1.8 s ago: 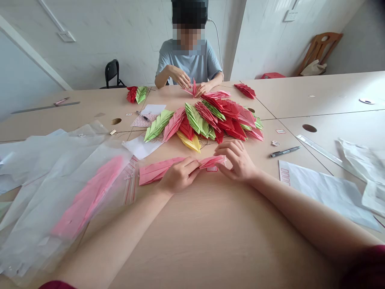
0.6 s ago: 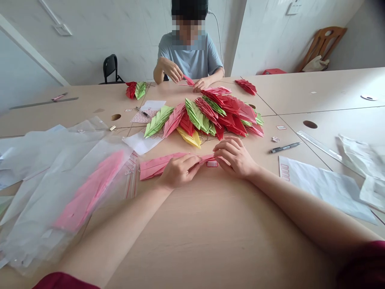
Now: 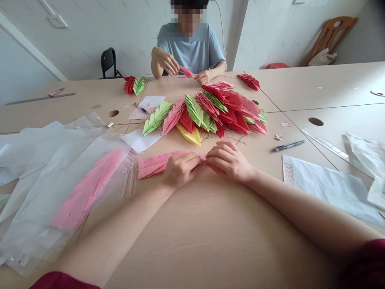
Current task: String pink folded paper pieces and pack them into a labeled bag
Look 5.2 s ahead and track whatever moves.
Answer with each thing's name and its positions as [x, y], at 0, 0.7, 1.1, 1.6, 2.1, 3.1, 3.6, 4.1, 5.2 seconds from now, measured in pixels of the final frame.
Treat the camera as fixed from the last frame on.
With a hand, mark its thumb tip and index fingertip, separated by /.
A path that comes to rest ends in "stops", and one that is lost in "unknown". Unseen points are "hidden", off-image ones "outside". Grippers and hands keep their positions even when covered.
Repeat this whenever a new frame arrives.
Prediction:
bunch of pink folded paper pieces: [203, 161] [206, 158] [205, 158] [208, 158] [205, 155] [209, 154] [206, 160] [207, 156] [204, 147]
flat strip of pink folded papers: [162, 164] [168, 157] [169, 158] [171, 155] stops
thin brown string: hidden hidden hidden [221, 163] [220, 163] [225, 160] [224, 162] [222, 163] [228, 151]
left hand: [202, 162]/[203, 164] [203, 160]/[203, 158] [203, 163]/[204, 163] [201, 162]/[205, 162] [201, 162]/[202, 161] [197, 161]/[200, 162] [200, 163]/[205, 160] [195, 162]/[199, 164] [191, 154]/[193, 155]
right hand: [210, 164]/[206, 162] [214, 161]/[211, 159] [211, 164]/[208, 165] [214, 160]/[213, 158] [213, 159]/[214, 159] [226, 146]/[225, 145] [211, 162]/[206, 161] [221, 152]/[215, 153] [232, 136]/[229, 135]

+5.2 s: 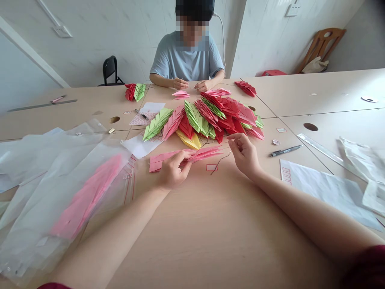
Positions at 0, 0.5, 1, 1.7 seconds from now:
bunch of pink folded paper pieces: [203, 153] [203, 155] [211, 165] [217, 169]
thin brown string: [227, 157] [220, 162] hidden hidden
left hand: [191, 160]/[193, 160] [192, 161]/[194, 159] [208, 172]/[207, 161] [214, 171]/[215, 169]
right hand: [231, 142]/[228, 141] [223, 154]/[219, 153] [224, 162]/[223, 160] [220, 169]/[219, 167]

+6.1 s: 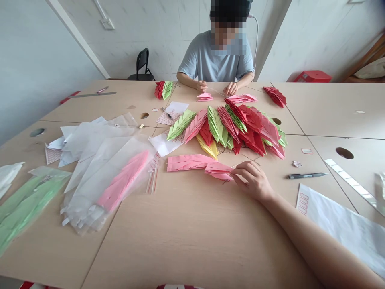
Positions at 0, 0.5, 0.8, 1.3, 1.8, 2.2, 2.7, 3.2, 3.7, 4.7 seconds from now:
bunch of pink folded paper pieces: [219, 171] [219, 171] [219, 172] [219, 172] [220, 169] [225, 169] [220, 165] [222, 167] [226, 168] [222, 165]
thin brown string: [229, 179] [230, 179] [230, 179] [230, 176] [231, 175] [231, 175] [236, 168] [233, 173] [228, 178] [230, 175]
right hand: [234, 174]/[232, 174] [235, 174]/[233, 174] [236, 173]/[234, 173] [237, 171]/[235, 171] [225, 175]/[220, 172] [240, 167]/[236, 169] [248, 162]/[244, 161] [239, 169]/[233, 164] [226, 175]/[224, 172] [232, 166]/[230, 165]

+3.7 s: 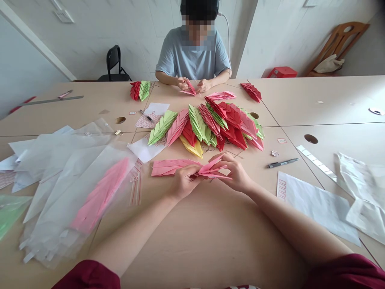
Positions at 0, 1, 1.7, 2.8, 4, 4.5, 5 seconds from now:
bunch of pink folded paper pieces: [211, 169] [207, 166] [205, 170] [207, 161] [205, 164] [207, 160] [208, 162]
thin brown string: [214, 178] [215, 175] [214, 178] [214, 176] hidden [217, 171] [215, 176]
left hand: [207, 176]/[208, 175] [204, 173]/[205, 172] [209, 178]/[207, 176] [205, 171]/[202, 174] [203, 171]/[198, 175] [198, 169]/[197, 170] [201, 170]/[199, 171]
right hand: [211, 176]/[209, 173] [216, 166]/[214, 166] [216, 171]/[211, 172] [211, 171]/[211, 173] [208, 171]/[207, 172] [221, 160]/[220, 162] [219, 164]/[215, 168]

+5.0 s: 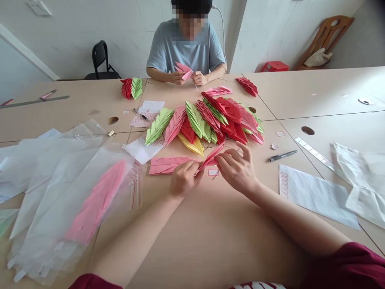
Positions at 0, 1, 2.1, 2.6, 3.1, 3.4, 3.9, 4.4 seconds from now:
thin brown string: [217, 173] [218, 169] [224, 162] [224, 162] [224, 162] hidden hidden hidden
left hand: [203, 167]/[201, 169] [201, 164]/[199, 170] [196, 162]/[192, 167] [203, 168]/[201, 165] [203, 168]/[200, 167] [202, 168]/[201, 167] [206, 173]/[201, 158] [206, 173]/[210, 154]
right hand: [222, 161]/[218, 165] [214, 160]/[215, 160] [240, 182]/[236, 187] unknown

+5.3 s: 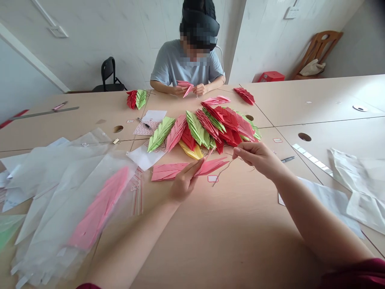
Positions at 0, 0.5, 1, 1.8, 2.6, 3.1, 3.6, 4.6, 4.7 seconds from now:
bunch of pink folded paper pieces: [210, 167] [210, 167] [203, 163] [207, 166] [207, 171] [209, 173] [205, 163] stops
thin brown string: [227, 166] [228, 165] [228, 165] [216, 178] [217, 177] [217, 176] [219, 173] [225, 168] [224, 170]
left hand: [198, 174]/[205, 161] [198, 172]/[206, 164] [195, 170]/[202, 162] [204, 175]/[205, 170] [207, 179]/[204, 186] [202, 177]/[202, 181] [206, 172]/[202, 175] [206, 177]/[205, 176] [203, 173]/[202, 172]
right hand: [235, 150]/[234, 161] [239, 152]/[237, 163] [238, 157]/[240, 166] [218, 167]/[215, 169] [212, 175]/[213, 180] [223, 163]/[221, 165] [217, 167]/[217, 162] [227, 157]/[226, 156] [225, 161]/[222, 157]

